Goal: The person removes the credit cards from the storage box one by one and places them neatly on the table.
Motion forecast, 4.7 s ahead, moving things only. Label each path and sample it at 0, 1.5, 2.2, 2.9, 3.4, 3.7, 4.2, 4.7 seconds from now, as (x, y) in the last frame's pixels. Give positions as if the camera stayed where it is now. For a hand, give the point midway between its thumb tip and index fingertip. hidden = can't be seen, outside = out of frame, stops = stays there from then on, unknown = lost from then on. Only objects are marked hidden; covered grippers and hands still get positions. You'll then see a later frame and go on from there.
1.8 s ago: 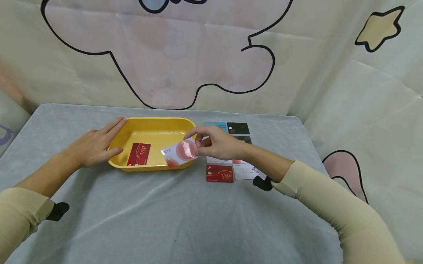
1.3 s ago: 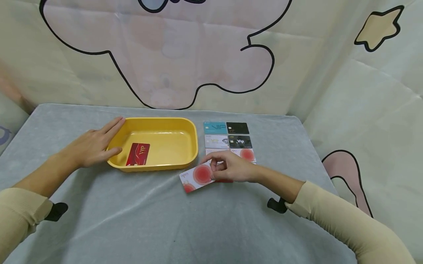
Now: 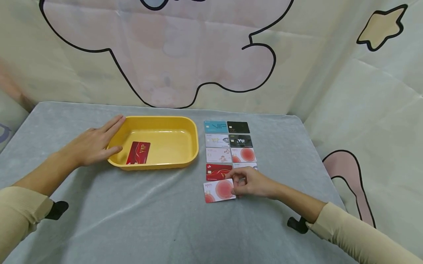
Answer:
right hand: (231, 188) (222, 138) (187, 118) (170, 122) (155, 131) (153, 133) (148, 134) (139, 134)

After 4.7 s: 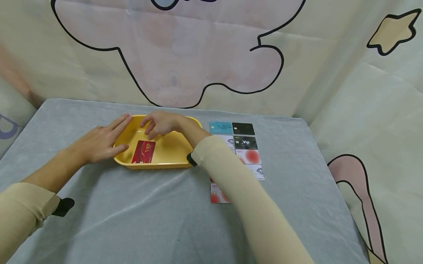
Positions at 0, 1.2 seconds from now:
right hand: (146, 134) (144, 143)

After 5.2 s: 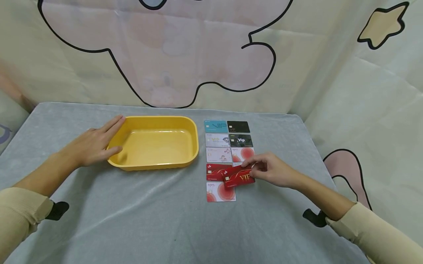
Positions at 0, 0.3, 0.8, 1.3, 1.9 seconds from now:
red VIP card: (239, 175) (246, 181) (251, 186) stops
right hand: (248, 172) (255, 176) (260, 181) (260, 186) (262, 185)

